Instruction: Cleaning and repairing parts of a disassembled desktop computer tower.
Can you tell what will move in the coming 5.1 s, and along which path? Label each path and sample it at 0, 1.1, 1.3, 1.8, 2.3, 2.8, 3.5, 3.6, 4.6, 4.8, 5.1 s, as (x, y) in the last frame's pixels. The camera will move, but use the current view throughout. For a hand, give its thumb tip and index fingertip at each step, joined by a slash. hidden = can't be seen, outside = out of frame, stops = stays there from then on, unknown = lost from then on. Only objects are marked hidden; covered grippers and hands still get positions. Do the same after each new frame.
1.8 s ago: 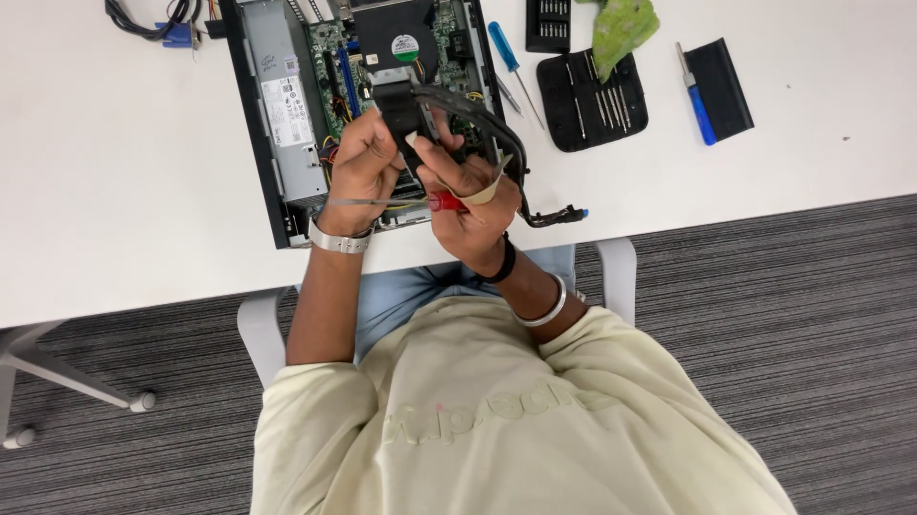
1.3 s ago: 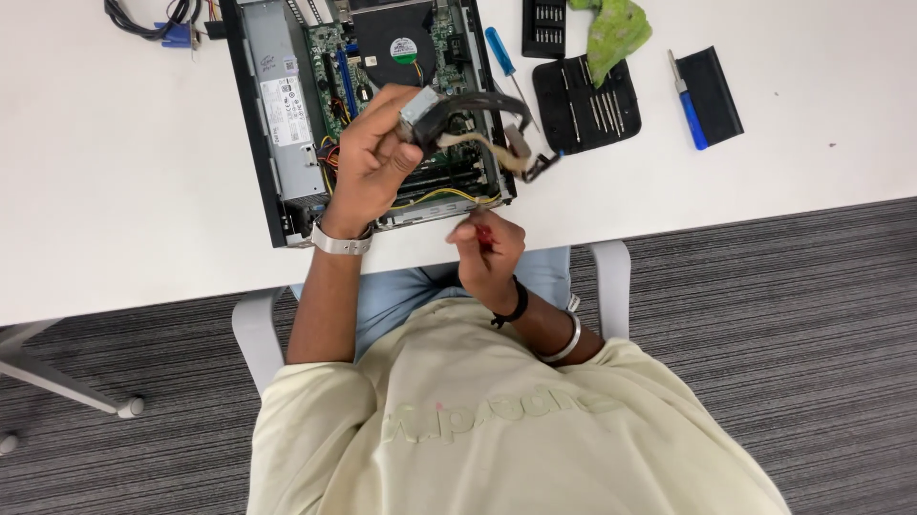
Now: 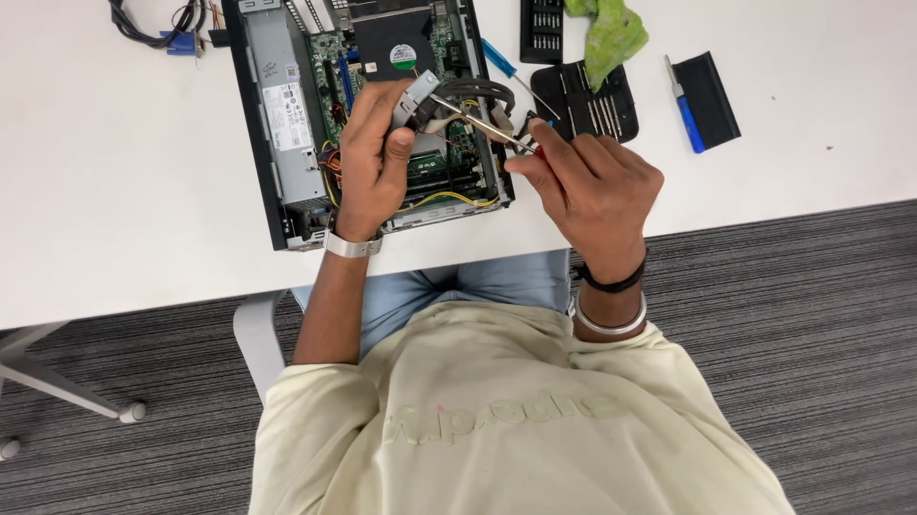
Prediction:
metal front I/O port module with cables: (417, 103) (431, 109) (430, 102) (442, 116) (425, 104) (430, 111) (429, 113) (422, 101) (433, 133) (439, 136) (442, 135)
red-handled screwdriver: (513, 142) (530, 101) (509, 135) (544, 103) (499, 137) (528, 114) (546, 87) (535, 84) (490, 149) (488, 153) (479, 176)
left hand: (411, 131)/(417, 83) (428, 140)/(434, 90) (423, 130)/(426, 83) (434, 143)/(439, 98) (418, 132)/(421, 84) (427, 137)/(427, 95) (427, 139)/(430, 96) (419, 133)/(423, 90) (416, 149)/(436, 107) (428, 151)/(442, 109) (429, 147)/(442, 107)
right hand: (510, 163)/(541, 127) (547, 119)/(545, 103) (528, 145)/(514, 127) (558, 107)/(556, 96) (512, 148)/(503, 120) (536, 122)/(528, 110) (549, 96)/(544, 83) (544, 102)/(538, 88) (449, 158)/(463, 120) (459, 146)/(469, 136) (463, 136)/(467, 131)

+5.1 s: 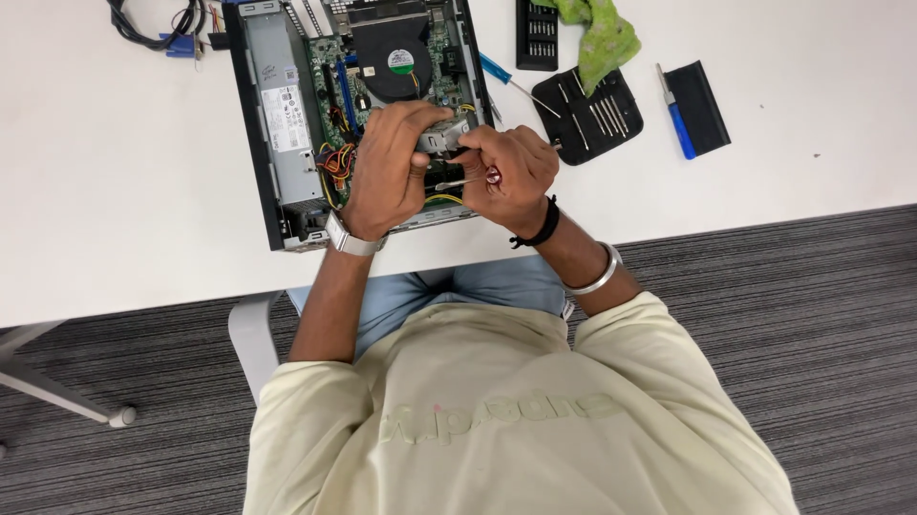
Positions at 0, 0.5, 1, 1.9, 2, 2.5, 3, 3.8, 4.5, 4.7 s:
metal front I/O port module with cables: (443, 139) (416, 147) (404, 163) (420, 159) (424, 165) (421, 163) (439, 170) (376, 159) (465, 188) (459, 189)
red-handled screwdriver: (479, 179) (468, 154) (490, 175) (500, 185) (501, 187) (497, 181) (523, 165) (508, 180) (527, 161) (551, 166)
open desktop computer tower: (362, 113) (362, 113) (362, 113) (362, 113) (362, 113) (362, 113) (362, 113) (362, 113) (296, 80) (296, 80)
left hand: (430, 149)/(443, 111) (441, 180)/(422, 131) (438, 199)/(406, 148) (467, 178)/(421, 149) (469, 179)/(419, 149) (472, 182)/(422, 151) (479, 191)/(430, 157) (368, 182)/(417, 158) (453, 177)/(484, 183) (437, 146)/(472, 187)
right hand: (463, 139)/(467, 135) (451, 179)/(466, 127) (507, 176)/(484, 158) (526, 204)/(504, 178) (529, 202)/(505, 179) (515, 190)/(498, 167) (548, 167)/(525, 159) (484, 217)/(503, 167) (512, 159)/(503, 143) (549, 170)/(534, 161)

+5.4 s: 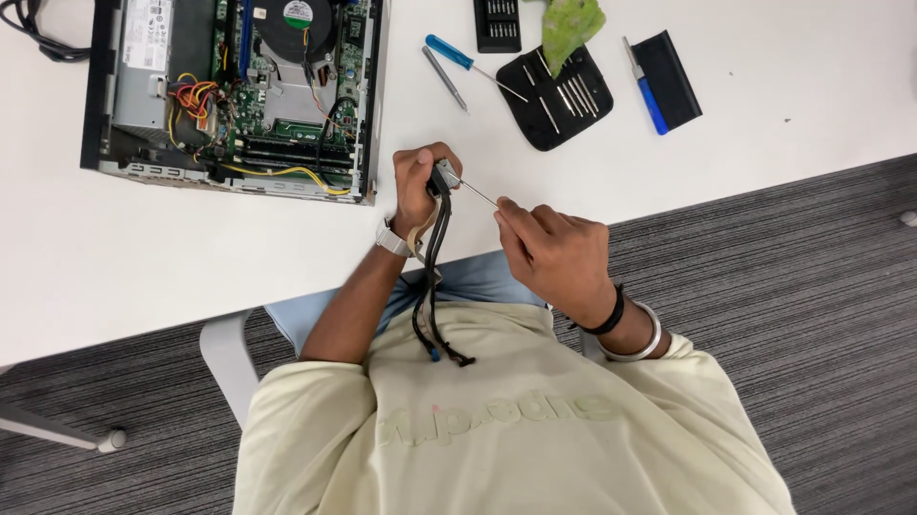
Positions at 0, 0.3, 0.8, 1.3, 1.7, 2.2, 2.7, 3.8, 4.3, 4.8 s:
metal front I/O port module with cables: (444, 177) (449, 179) (455, 178) (456, 181) (455, 175) (444, 167) (441, 149) (442, 175) stops
red-handled screwdriver: (496, 205) (493, 207) (526, 189) (489, 190) (478, 155) (481, 134) (530, 131) (490, 203) (488, 203) (478, 222)
left hand: (424, 149)/(455, 181) (422, 153)/(456, 181) (426, 142)/(460, 171) (426, 145)/(457, 173) (434, 146)/(455, 167) (424, 152)/(447, 163) (478, 175)/(444, 141) (471, 176)/(440, 151) (472, 177)/(443, 154) (455, 186)/(443, 155)
right hand: (500, 215)/(504, 203) (499, 221)/(503, 205) (512, 138)/(527, 156) (594, 234)/(525, 235) (557, 96)/(524, 150) (564, 34)/(529, 100) (651, 70)/(596, 121) (615, 235)/(546, 237) (577, 270)/(537, 270) (550, 305)/(528, 291)

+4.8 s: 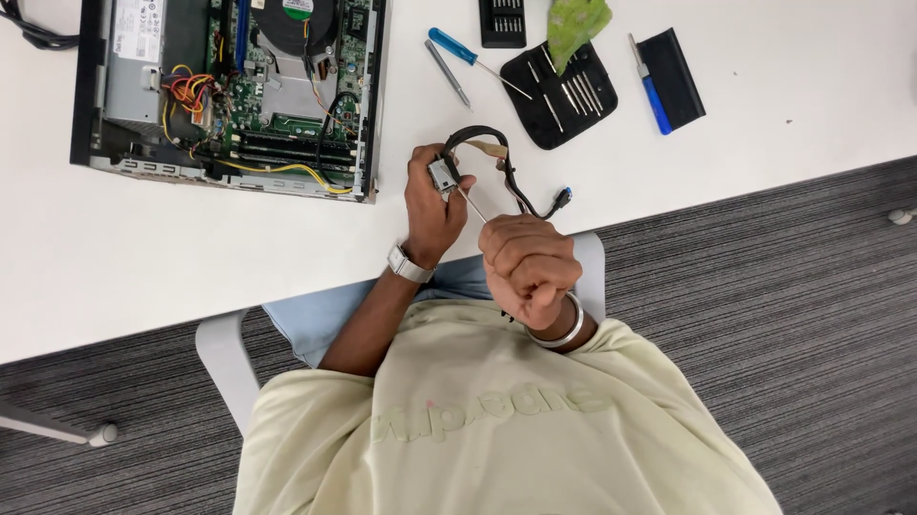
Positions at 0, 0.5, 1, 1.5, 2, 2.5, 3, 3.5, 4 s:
red-handled screwdriver: (481, 217) (478, 231) (473, 233) (473, 226) (462, 230) (456, 217) (475, 187) (466, 210) (490, 161)
left hand: (456, 182)/(444, 151) (470, 178)/(446, 153) (472, 177)/(446, 151) (467, 177)/(446, 149) (474, 173)/(445, 147) (457, 172)/(443, 145) (470, 171)/(444, 143) (456, 168)/(436, 140) (481, 178)/(456, 146)
right hand: (554, 301)/(531, 287) (534, 318)/(514, 300) (522, 318)/(503, 299) (527, 302)/(505, 294) (495, 315)/(480, 297) (499, 297)/(486, 281) (546, 218)/(524, 237) (524, 263)/(504, 264) (572, 117)/(542, 171)

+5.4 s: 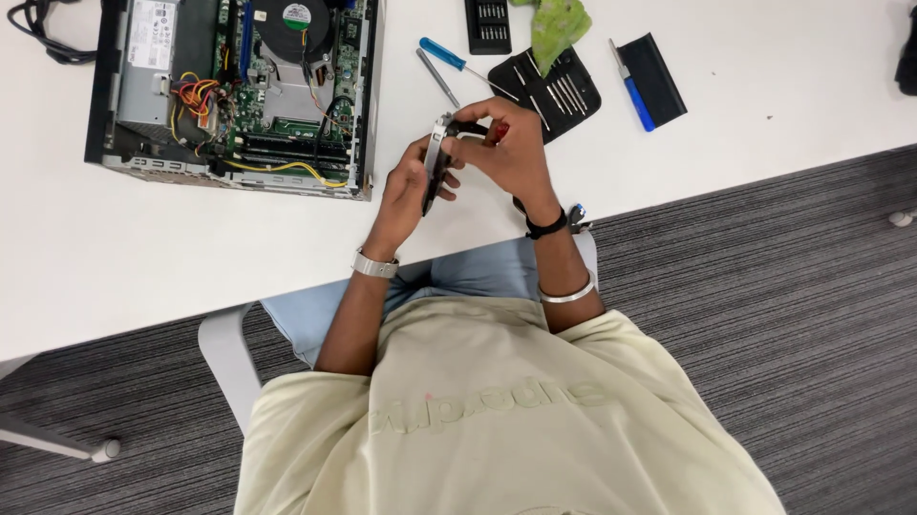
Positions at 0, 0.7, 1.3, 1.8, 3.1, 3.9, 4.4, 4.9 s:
metal front I/O port module with cables: (436, 157) (433, 152) (431, 160) (440, 84) (477, 133) stops
red-handled screwdriver: (499, 133) (489, 137) (528, 140) (567, 142) (520, 157) (507, 169) (496, 174) (522, 132)
left hand: (416, 160)/(442, 137) (444, 172)/(428, 145) (455, 164)/(442, 134) (430, 66)/(424, 44) (496, 138)/(476, 133) (494, 135)/(475, 131) (490, 130)/(474, 128) (497, 132)/(482, 126)
right hand: (446, 146)/(459, 120) (469, 132)/(460, 146) (633, 67)/(558, 117) (679, 104)/(613, 131) (597, 215)/(563, 209) (531, 218)/(533, 235) (523, 226)/(514, 234) (604, 113)/(566, 154)

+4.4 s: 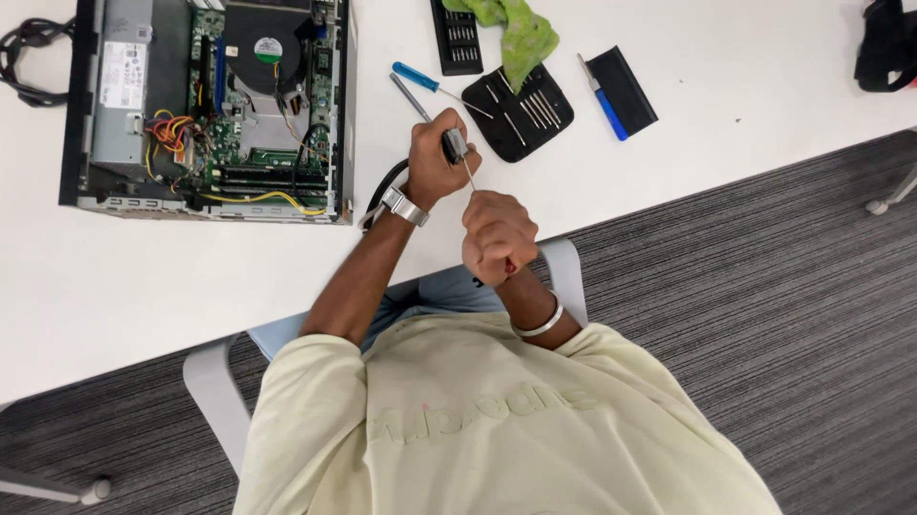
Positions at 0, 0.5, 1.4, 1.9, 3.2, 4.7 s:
metal front I/O port module with cables: (454, 145) (459, 145) (457, 136) (451, 131) (409, 116) (424, 148)
red-handled screwdriver: (473, 187) (495, 146) (486, 111) (514, 119) (470, 36) (451, 170)
left hand: (469, 144)/(453, 143) (475, 145)/(460, 140) (471, 140)/(457, 135) (471, 124)/(449, 125) (426, 125)/(412, 96) (450, 158)/(433, 133)
right hand: (502, 237)/(496, 245) (572, 124)/(541, 164) (546, 34)/(526, 95) (562, 38)/(544, 94) (434, 50)/(424, 54) (499, 216)/(484, 227)

